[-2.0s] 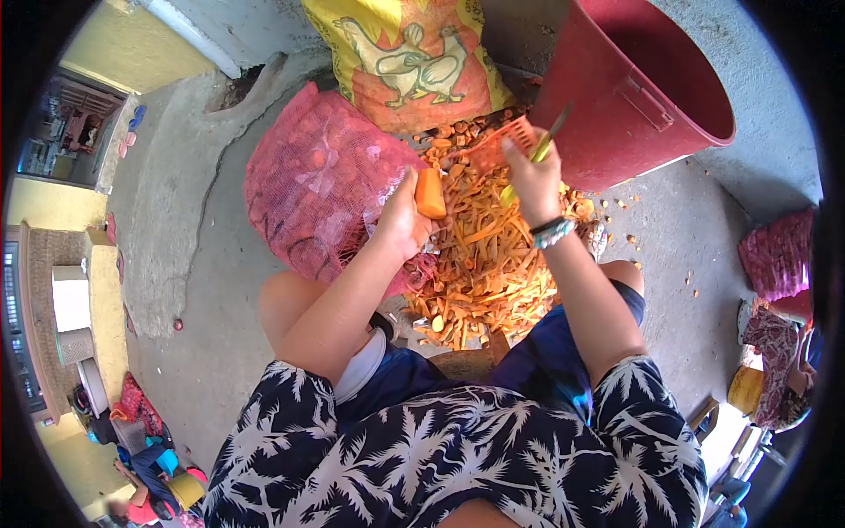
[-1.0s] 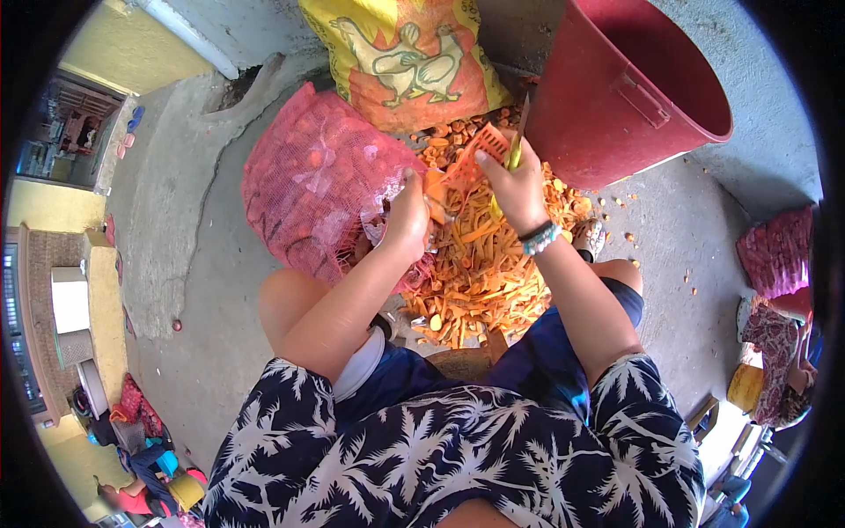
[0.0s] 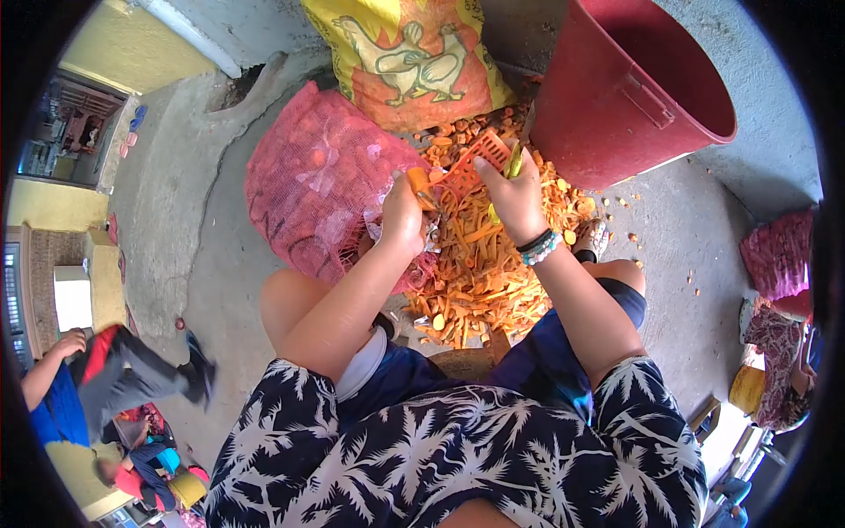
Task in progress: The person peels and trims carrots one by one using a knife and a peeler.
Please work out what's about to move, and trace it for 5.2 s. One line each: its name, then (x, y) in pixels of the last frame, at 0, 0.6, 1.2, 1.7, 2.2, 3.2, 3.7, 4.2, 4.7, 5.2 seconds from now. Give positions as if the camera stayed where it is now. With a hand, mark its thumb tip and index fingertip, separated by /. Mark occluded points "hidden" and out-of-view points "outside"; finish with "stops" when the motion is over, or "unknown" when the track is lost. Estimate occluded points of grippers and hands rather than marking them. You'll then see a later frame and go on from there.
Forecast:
short carrot: (421, 189) (428, 191) (446, 214) (432, 194) (427, 196) (438, 204) (438, 212) (429, 199) (444, 210) (446, 229)
orange plastic peeler: (475, 161) (486, 155) (515, 128) (481, 164) (487, 161) (490, 147) (501, 141) (479, 169) (539, 123) (529, 183)
knife with yellow-green handle: (515, 162) (527, 158) (546, 136) (518, 165) (527, 162) (525, 150) (533, 154) (514, 176) (569, 133) (585, 192)
left hand: (398, 175)/(431, 172) (406, 167)/(438, 173) (435, 171)/(462, 205) (413, 171)/(439, 178) (412, 172)/(440, 176) (421, 177)/(442, 184) (433, 180)/(449, 197) (405, 175)/(437, 178) (423, 174)/(453, 197) (451, 239)/(445, 216)
right hand: (477, 160)/(484, 146) (492, 154)/(499, 144) (519, 126)/(530, 118) (486, 158)/(499, 152) (494, 157)/(502, 151) (494, 145)/(506, 138) (503, 141)/(515, 129) (484, 167)/(499, 153) (543, 119)/(554, 115) (543, 179)/(549, 163)

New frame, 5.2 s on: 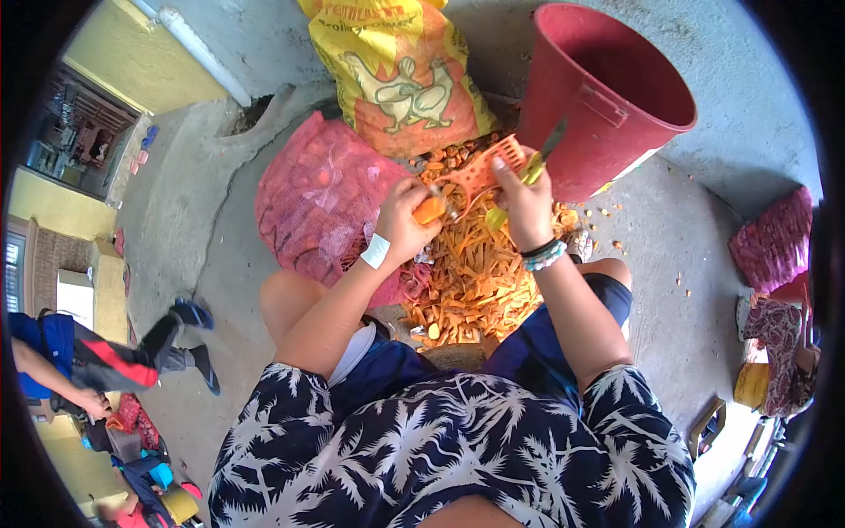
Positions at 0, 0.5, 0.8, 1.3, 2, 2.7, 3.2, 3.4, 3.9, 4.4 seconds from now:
short carrot: (429, 210) (423, 275) (440, 246) (634, 59) hidden hidden hidden hidden hidden hidden
long carrot: hidden hidden hidden hidden hidden hidden (398, 236) (440, 240) (443, 271) (430, 267)
orange plastic peeler: (488, 165) (542, 222) (558, 225) (532, 212) (504, 195) (492, 194) (487, 186) (503, 205) (496, 307) hidden
knife with yellow-green handle: (533, 168) (566, 214) (583, 225) (558, 214) (530, 189) (515, 188) (512, 180) (524, 194) (512, 275) (502, 270)
left hand: (433, 218)/(428, 199) (441, 284)/(428, 284) (453, 240)/(445, 258) (371, 147)/(353, 124) (371, 243)/(365, 248) (372, 203)/(366, 208) (396, 235)/(406, 237) (428, 264)/(444, 256) (431, 321)/(420, 271) (433, 316)/(420, 274)
right hand: (497, 159)/(504, 150) (548, 217)/(560, 207) (560, 222)/(567, 216) (536, 215)/(539, 207) (506, 188)/(508, 184) (493, 190)/(498, 184) (489, 180)/(492, 177) (503, 200)/(520, 184) (496, 279)/(504, 274) (502, 293)/(510, 288)

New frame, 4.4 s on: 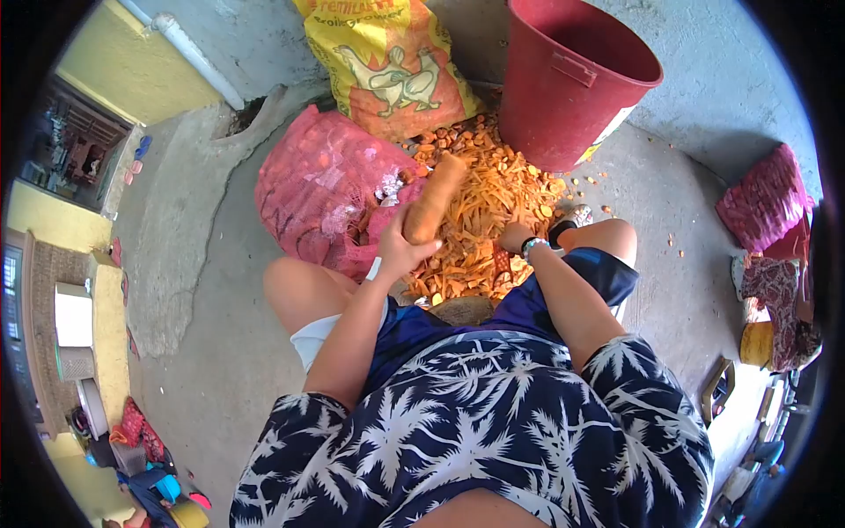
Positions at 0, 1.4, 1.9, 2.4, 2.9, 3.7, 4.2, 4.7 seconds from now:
long carrot: (434, 199) (406, 209) (419, 200) (447, 217) (404, 207) (420, 182) (423, 191) (410, 145)
orange plastic peeler: hidden (454, 253) (453, 232) (485, 239) (511, 254) (472, 222) (486, 159) (455, 136)
knife with yellow-green handle: (499, 223) (469, 217) (478, 199) (485, 207) (505, 217) (497, 202) (525, 156) (486, 130)
left hand: (441, 244)/(425, 209) (416, 207)/(415, 198) (427, 223)/(422, 184) (457, 246)/(454, 216) (410, 198)/(412, 193) (389, 191)/(392, 186) (410, 187)/(433, 185) (399, 135)/(413, 141)
right hand: (501, 245)/(508, 241) (451, 232)/(448, 230) (454, 207)/(448, 199) (481, 216)/(476, 201) (505, 239)/(518, 242) (477, 207)/(476, 208) (493, 155)/(497, 154) (459, 135)/(464, 133)

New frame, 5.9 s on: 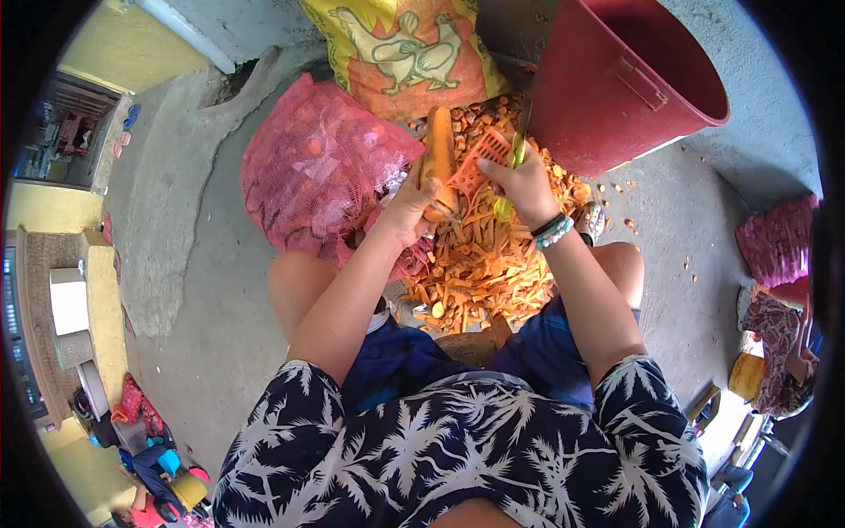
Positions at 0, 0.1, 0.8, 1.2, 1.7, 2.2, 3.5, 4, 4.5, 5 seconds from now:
long carrot: (440, 162) (458, 183) (461, 184) (438, 162) (448, 188) (453, 163) (460, 199) (449, 164) (432, 164) (442, 191)
orange plastic peeler: (479, 161) (493, 133) (501, 131) (500, 150) (553, 94) (481, 164) (525, 105) (480, 162) (496, 146) (539, 101)
knife with yellow-green handle: (518, 152) (530, 127) (536, 126) (540, 150) (583, 97) (516, 153) (553, 104) (513, 155) (534, 147) (569, 103)
left hand: (436, 183)/(438, 156) (448, 201)/(453, 164) (420, 183)/(458, 181) (431, 171)/(443, 165) (423, 188)/(453, 191) (431, 166)/(457, 173) (432, 186)/(458, 194) (425, 162)/(451, 169) (415, 163)/(438, 169) (417, 184)/(443, 191)
right hand: (482, 160)/(488, 135) (496, 131)/(503, 112) (504, 135)/(512, 113) (501, 150)/(511, 135) (556, 90)/(566, 85) (488, 158)/(494, 137) (521, 106)/(531, 94) (477, 167)/(485, 146) (495, 151)/(506, 128) (538, 94)/(549, 90)

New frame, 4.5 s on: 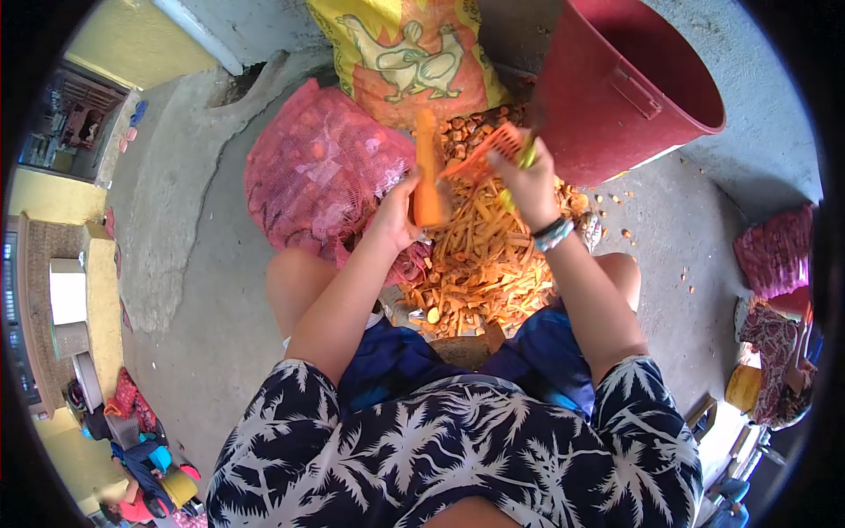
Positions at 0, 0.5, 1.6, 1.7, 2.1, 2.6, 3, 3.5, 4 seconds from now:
long carrot: (429, 169) (437, 195) (426, 172) (438, 171) (427, 177) (432, 165) (431, 187) (438, 187) (440, 172)
orange plastic peeler: (490, 152) (534, 109) (474, 166) (473, 163) (483, 120) (463, 166) (552, 103) (517, 114) (463, 170)
knife with yellow-green handle: (527, 153) (563, 111) (510, 167) (507, 162) (513, 125) (496, 162) (585, 110) (540, 120) (490, 163)
left hand: (412, 167)/(435, 173) (413, 187)/(439, 195) (411, 165)/(437, 168) (419, 168)/(444, 174) (406, 167)/(429, 172) (412, 166)/(439, 169) (404, 176)/(429, 185) (410, 177)/(438, 184) (417, 172)/(442, 177)
right hand: (489, 156)/(500, 135) (533, 103)/(543, 98) (469, 166)/(480, 146) (471, 167)/(481, 145) (485, 118)/(496, 111) (459, 173)/(472, 147) (549, 99)/(565, 99) (502, 123)/(528, 107) (457, 186)/(479, 143)

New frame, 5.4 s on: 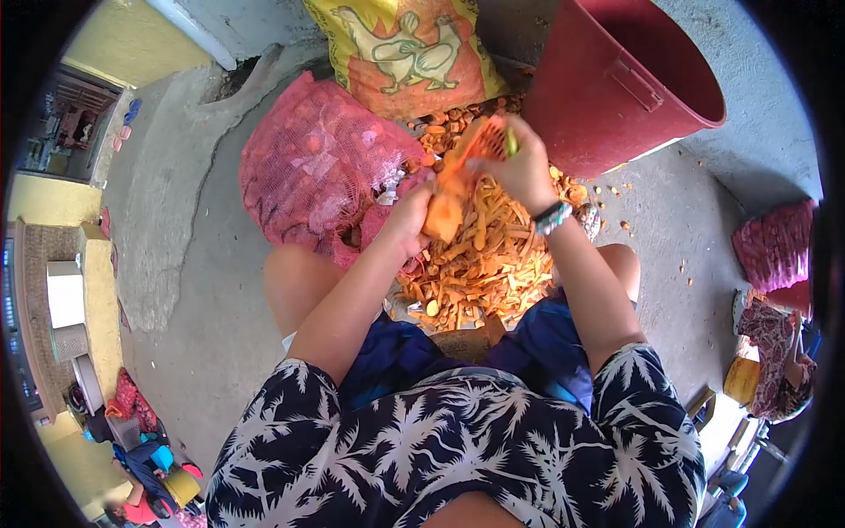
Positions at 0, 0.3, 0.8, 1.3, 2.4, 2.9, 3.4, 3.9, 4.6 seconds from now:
long carrot: (452, 191) (441, 184) (451, 195) (460, 194) (456, 200) (450, 189) (427, 197) (439, 200) (389, 179)
orange plastic peeler: (481, 148) (560, 105) (539, 111) (539, 127) (517, 125) (487, 151) (548, 120) (547, 114) (543, 127)
knife with yellow-green handle: (511, 143) (589, 113) (564, 115) (548, 119) (545, 131) (512, 153) (583, 125) (580, 116) (571, 127)
left hand: (433, 178)/(455, 185) (438, 196)/(448, 190) (442, 246)/(433, 200) (418, 229)/(433, 190) (437, 213)/(449, 206) (417, 182)/(442, 189) (449, 215)/(442, 198) (434, 215)/(425, 190) (420, 177)/(410, 175)
right hand: (474, 159)/(494, 134) (546, 105)/(566, 100) (522, 118)/(542, 105) (528, 136)/(547, 124) (505, 136)/(531, 110) (473, 168)/(492, 128) (542, 120)/(565, 105) (541, 114)/(562, 95) (534, 126)/(553, 111)

